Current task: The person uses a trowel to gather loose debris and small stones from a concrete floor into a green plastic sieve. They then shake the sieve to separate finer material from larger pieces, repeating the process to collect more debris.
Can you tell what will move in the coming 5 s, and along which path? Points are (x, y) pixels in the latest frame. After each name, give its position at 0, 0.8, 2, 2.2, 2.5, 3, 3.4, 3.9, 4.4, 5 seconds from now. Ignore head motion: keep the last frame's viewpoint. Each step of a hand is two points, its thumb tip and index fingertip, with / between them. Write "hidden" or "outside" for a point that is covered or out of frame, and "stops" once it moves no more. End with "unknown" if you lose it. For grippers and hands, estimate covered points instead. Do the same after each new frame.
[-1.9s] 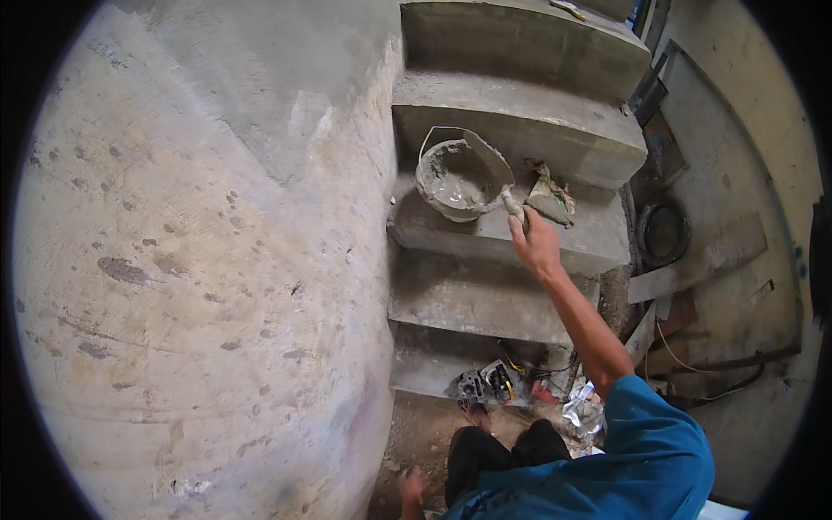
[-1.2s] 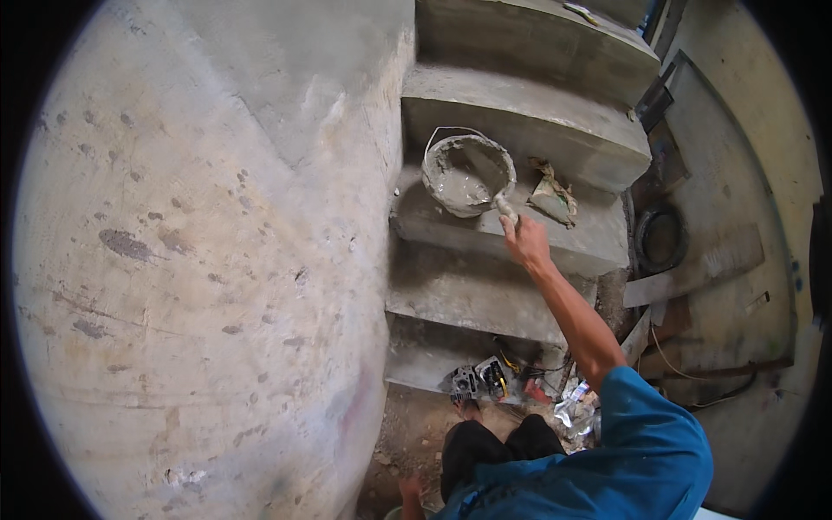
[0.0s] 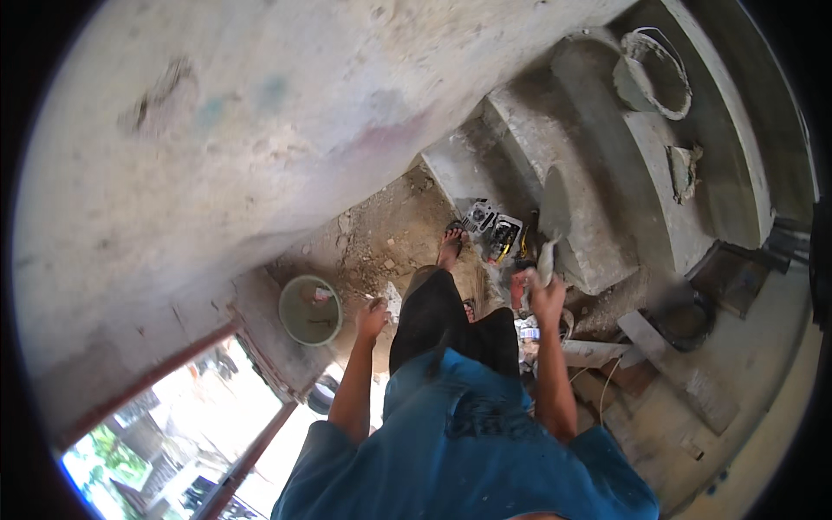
pointed metal trowel: (553, 231) (462, 208) (459, 177) (453, 172) (451, 176) (468, 203) (475, 218) (481, 224) (484, 230) (445, 250)
left hand: (388, 298)/(387, 294) (405, 271)/(400, 262) (410, 262)/(401, 246) (408, 262)/(401, 246) (407, 263)/(401, 245) (409, 264)/(401, 246) (435, 256)/(430, 236) (441, 259)/(440, 237) (441, 259)/(440, 238) (432, 251)/(425, 236)
right hand: (537, 262)/(542, 270) (453, 237)/(464, 234) (447, 206)/(463, 204) (443, 203)/(460, 200) (445, 207)/(461, 208) (460, 228)/(473, 232) (466, 239)/(480, 241) (469, 243)/(481, 246) (474, 252)/(486, 251) (456, 274)/(470, 271)

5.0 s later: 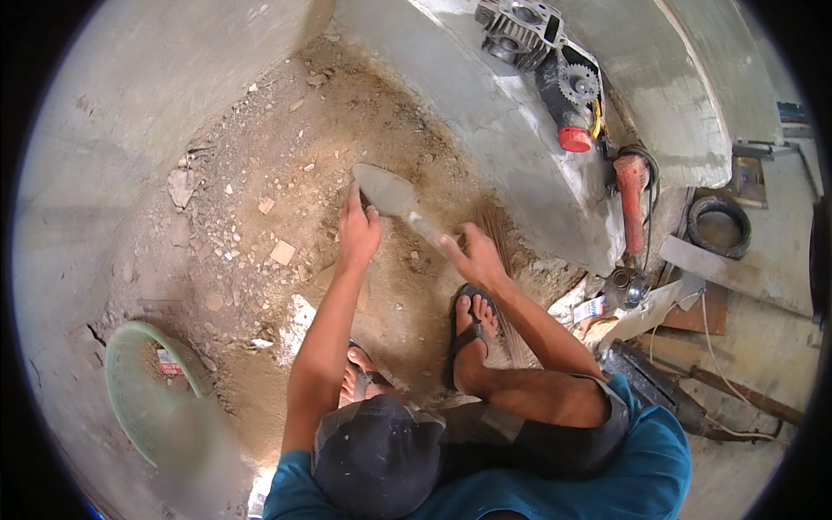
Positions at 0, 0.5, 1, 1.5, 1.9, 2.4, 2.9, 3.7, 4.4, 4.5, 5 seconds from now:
pointed metal trowel: (402, 205) (388, 209) (381, 211) (498, 193) (492, 191) (505, 197) (508, 178) (511, 196) (496, 211) (495, 211) (456, 250)
brown stick broom: (502, 250) (558, 305) (524, 356) stops
left hand: (377, 211)/(355, 184) (365, 244)/(344, 215) (365, 258)/(346, 227) (391, 256)/(376, 221) (381, 260)/(368, 226) (384, 259)/(369, 225) (381, 260)/(367, 226) (381, 263)/(366, 228) (383, 258)/(366, 225) (384, 257)/(367, 225) (376, 256)/(360, 225)
right hand: (450, 244)/(471, 234) (552, 328)/(572, 323) (405, 249)/(415, 229) (493, 244)/(509, 232) (498, 241)/(518, 236) (502, 235)/(519, 227) (503, 230)/(518, 221) (518, 251)/(530, 235) (504, 273)/(510, 271) (503, 280)/(509, 278) (489, 300)/(496, 292)

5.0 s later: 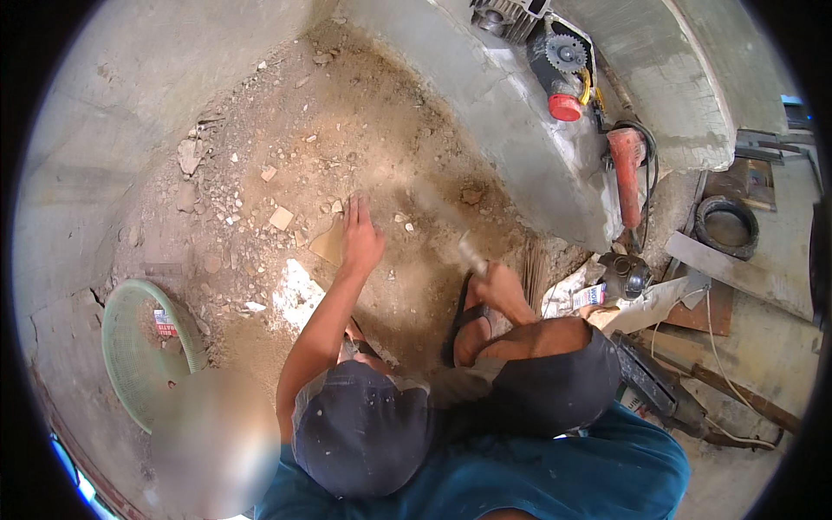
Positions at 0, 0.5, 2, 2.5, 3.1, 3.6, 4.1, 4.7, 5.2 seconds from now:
pointed metal trowel: (454, 226) (487, 193) (425, 213) (456, 162) (471, 199) (480, 215) (514, 204) (463, 236) (429, 183)
right hand: (485, 277)/(492, 271) (479, 268)/(484, 273) (461, 259)/(465, 255) (451, 231)/(460, 235) (470, 256)/(475, 257) (493, 277)/(499, 271) (512, 274)/(517, 275) (474, 285)/(484, 282) (451, 235)/(457, 235)

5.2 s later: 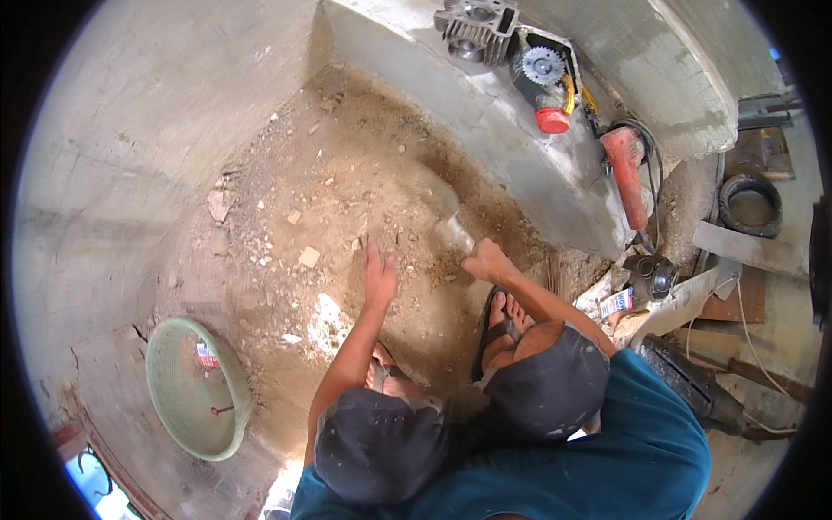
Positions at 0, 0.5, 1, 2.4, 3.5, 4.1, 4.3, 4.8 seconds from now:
pointed metal trowel: (445, 211) (424, 209) (445, 118) (407, 146) (380, 97) (445, 157) (428, 206) (450, 205)
left hand: (390, 251)/(370, 235) (389, 247)/(367, 232) (382, 250)/(361, 236) (374, 251)/(353, 237) (376, 248)/(353, 234) (368, 247)/(344, 238) (371, 244)/(347, 231) (376, 253)/(352, 236)
right hand: (471, 258)/(478, 257) (461, 244)/(471, 241) (456, 193)/(466, 188) (427, 187)/(438, 180) (410, 134)/(420, 126) (462, 214)/(470, 211) (478, 247)/(485, 244) (472, 268)/(479, 266)

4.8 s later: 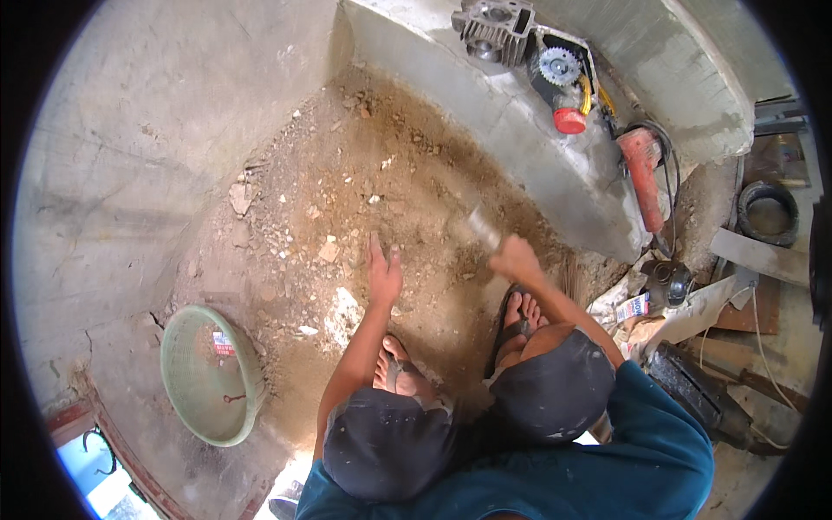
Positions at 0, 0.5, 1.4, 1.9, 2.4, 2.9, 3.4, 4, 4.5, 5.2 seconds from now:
pointed metal trowel: (469, 204) (457, 203) (461, 206) (453, 223) (461, 180) (418, 199) (405, 181) (394, 106) (380, 99) (358, 115)
left hand: (395, 249)/(372, 232) (395, 247)/(372, 233) (390, 247)/(369, 232) (389, 244)/(368, 231) (390, 247)/(365, 231) (391, 246)/(366, 229) (391, 248)/(366, 231) (361, 219)/(333, 207) (357, 205)/(330, 197) (350, 207)/(324, 200)
right hand: (490, 268)/(497, 265) (456, 275)/(464, 280) (464, 265)/(466, 272) (466, 279)/(473, 282) (451, 257)/(457, 261) (442, 244)/(448, 245) (431, 224)/(433, 220) (425, 168)/(428, 154) (411, 136)/(412, 121) (401, 142)/(402, 128)

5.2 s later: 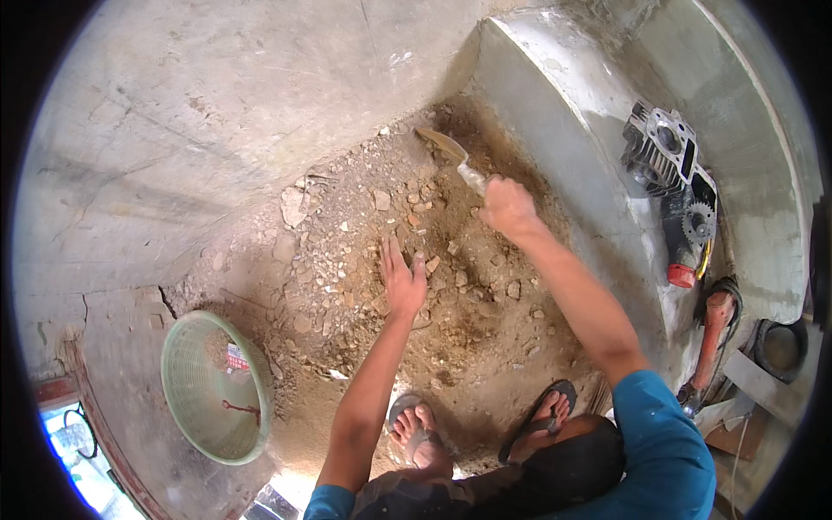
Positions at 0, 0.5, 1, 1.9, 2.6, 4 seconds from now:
pointed metal trowel: (455, 157) (504, 186) (488, 299) (640, 357) (598, 344) (595, 403)
left hand: (418, 258)/(389, 239) (432, 283)/(405, 256) (452, 317)/(429, 284) (525, 366)/(533, 331) (526, 383)/(523, 349) (493, 407)/(492, 377)
right hand: (494, 206)/(498, 189) (513, 254)/(526, 235) (526, 350)/(534, 336) (605, 403)/(621, 395) (592, 393)/(604, 382) (598, 436)/(611, 429)

